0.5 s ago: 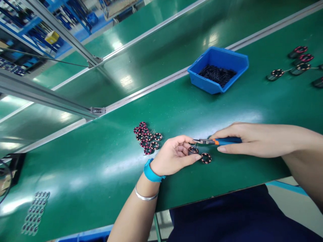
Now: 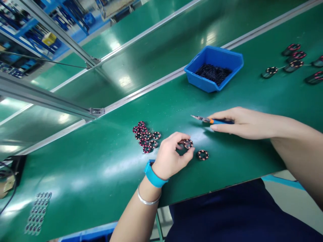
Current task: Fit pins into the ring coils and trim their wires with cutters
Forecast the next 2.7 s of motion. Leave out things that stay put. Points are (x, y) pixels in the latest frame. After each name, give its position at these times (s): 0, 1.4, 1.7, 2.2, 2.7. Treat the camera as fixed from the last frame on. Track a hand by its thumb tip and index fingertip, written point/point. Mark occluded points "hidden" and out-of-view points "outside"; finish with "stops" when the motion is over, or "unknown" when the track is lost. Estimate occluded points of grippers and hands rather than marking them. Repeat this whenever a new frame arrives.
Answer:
blue and orange cutters: (212, 121) (209, 120) (199, 131) (200, 129) (218, 132)
black ring coil: (187, 144) (163, 135) stops
black ring coil: (203, 155) (190, 141) (200, 148) (198, 147) (190, 146)
left hand: (192, 148)/(191, 142) (200, 147)/(185, 135) (209, 156)/(193, 137) (209, 156)/(194, 137) (208, 157)/(194, 143)
right hand: (209, 130)/(213, 133) (205, 140)/(200, 128) (193, 143)/(193, 137) (195, 143)/(193, 135) (219, 141)/(211, 141)

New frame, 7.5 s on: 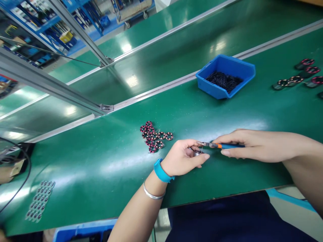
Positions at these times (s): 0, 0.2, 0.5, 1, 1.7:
cluster of black and red ring coils: (152, 136) (152, 136) (152, 136) (146, 134) (149, 135)
left hand: (215, 161)/(209, 149) (212, 159)/(208, 146) (198, 148)/(198, 141) (164, 141)/(152, 128) (159, 146)/(147, 128)

